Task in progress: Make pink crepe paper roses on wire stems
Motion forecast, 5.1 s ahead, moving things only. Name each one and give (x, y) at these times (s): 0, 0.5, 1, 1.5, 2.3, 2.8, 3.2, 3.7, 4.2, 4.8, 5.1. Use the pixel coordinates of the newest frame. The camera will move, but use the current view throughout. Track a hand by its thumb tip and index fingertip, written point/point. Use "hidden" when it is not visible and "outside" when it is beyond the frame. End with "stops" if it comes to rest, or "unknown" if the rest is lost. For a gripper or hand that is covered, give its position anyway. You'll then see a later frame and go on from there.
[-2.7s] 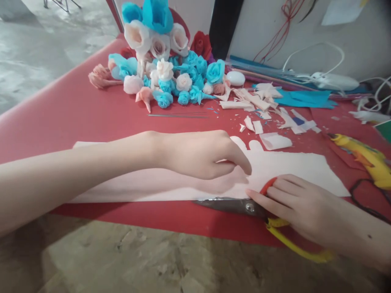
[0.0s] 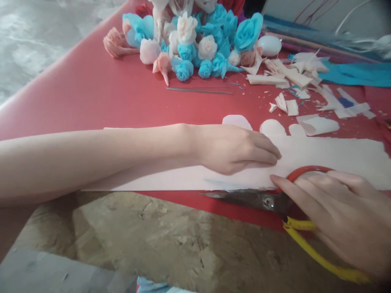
scissors with red and yellow handles: (281, 205) (261, 203) (261, 204) (248, 201) (235, 204) (236, 209) (223, 207) (216, 209) (215, 210) (198, 208) (198, 213)
left hand: (258, 161)/(278, 168) (259, 163)/(280, 169) (260, 163)/(295, 146) (253, 163)/(296, 155) (253, 163)/(292, 146) (254, 162)/(293, 150) (260, 163)/(292, 148) (256, 160)/(292, 148) (258, 159)/(293, 149) (268, 162)/(294, 143) (254, 159)/(291, 149)
right hand: (306, 213)/(272, 179) (283, 203)/(253, 176) (288, 204)/(256, 178) (270, 199)/(245, 176) (262, 206)/(234, 177) (261, 211)/(233, 187) (251, 208)/(228, 181) (240, 205)/(220, 187) (244, 218)/(216, 182) (220, 207)/(201, 183) (222, 217)/(202, 193)

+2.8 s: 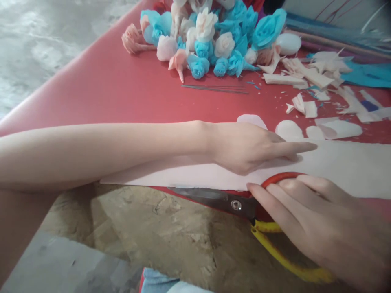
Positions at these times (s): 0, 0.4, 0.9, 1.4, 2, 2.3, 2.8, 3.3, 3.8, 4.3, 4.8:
scissors with red and yellow handles: (250, 209) (237, 207) (231, 208) (229, 209) (212, 206) (211, 211) (199, 209) (197, 210) (187, 209) (182, 209) (176, 208)
left hand: (271, 163)/(313, 152) (277, 164)/(312, 150) (273, 161)/(312, 150) (276, 160)/(314, 151) (287, 164)/(315, 145) (271, 160)/(311, 151) (289, 168)/(313, 152) (283, 161)/(312, 151) (286, 163)/(309, 153) (291, 167)/(310, 155) (286, 168)/(310, 160)
right hand: (278, 213)/(249, 187) (268, 210)/(242, 181) (256, 206)/(235, 187) (260, 219)/(230, 181) (235, 206)/(215, 182) (237, 217)/(216, 191) (228, 216)/(204, 182) (217, 205)/(204, 195) (215, 218)/(189, 186) (206, 208)/(187, 191) (201, 218)/(183, 191)

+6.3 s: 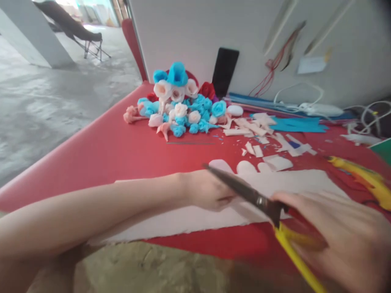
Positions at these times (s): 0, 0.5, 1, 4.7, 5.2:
scissors with red and yellow handles: (274, 212) (247, 139) (247, 134) stops
long pink crepe paper strip: (223, 215) (223, 215) (223, 215) (247, 170) (224, 197)
left hand: (237, 197)/(257, 195) (243, 210)/(258, 203) (240, 225)/(249, 210) unknown
right hand: (291, 214)/(276, 202) (256, 143)/(248, 136) (301, 146)/(288, 148) outside (386, 186)/(369, 180)

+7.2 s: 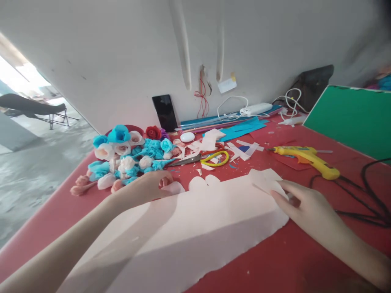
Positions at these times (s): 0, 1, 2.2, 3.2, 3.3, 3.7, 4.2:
long pink crepe paper strip: (186, 240) (203, 224) (225, 213) (213, 219) (212, 219) (200, 223) (182, 254)
large pink paper petal: (173, 188) (225, 170) (251, 162) (250, 163) (254, 162) (238, 175) (208, 246)
left hand: (169, 188)/(173, 183) (232, 163)/(226, 166) (255, 156)/(254, 157) (257, 157)/(254, 156) (259, 156)/(257, 155) (232, 162)/(230, 167) (210, 241)/(221, 239)
right hand: (273, 191)/(267, 186) (282, 176)/(276, 174) (280, 179)/(281, 169) (266, 211)/(244, 199) (263, 213)/(244, 199) (255, 215)/(245, 202) (265, 216)/(243, 208)

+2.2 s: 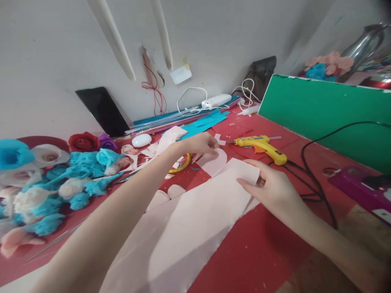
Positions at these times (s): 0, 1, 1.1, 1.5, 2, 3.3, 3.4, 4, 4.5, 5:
long pink crepe paper strip: (186, 232) (163, 256) (162, 258) (141, 273) outside outside outside outside outside outside
large pink paper petal: (213, 162) (212, 163) (214, 162) (185, 193) outside outside outside outside outside outside
left hand: (216, 155)/(216, 156) (218, 155)/(216, 154) (219, 154)/(217, 153) (179, 175)/(178, 181) (158, 292)/(168, 292) (159, 287)/outside (160, 287)/outside (164, 282)/(178, 292) (167, 282)/(176, 292) (167, 283)/(179, 292)
right hand: (239, 178)/(241, 165) (225, 224)/(203, 213) (222, 228)/(203, 214) (213, 234)/(203, 218) (223, 234)/(201, 226) (222, 235)/(207, 231) (223, 235)/(206, 231) (226, 239)/(207, 232) (225, 235)/(222, 243) (226, 238)/(222, 244)

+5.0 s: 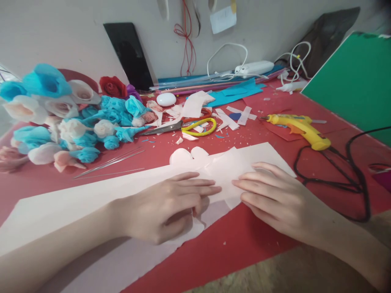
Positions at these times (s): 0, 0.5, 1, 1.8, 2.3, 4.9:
long pink crepe paper strip: (141, 252) (141, 253) (138, 253) (126, 253) (129, 254) (115, 257)
right hand: (249, 197)/(242, 202) (255, 170)/(244, 171) (252, 167)/(245, 168) (248, 166)/(232, 151) (242, 159)/(243, 162) unknown

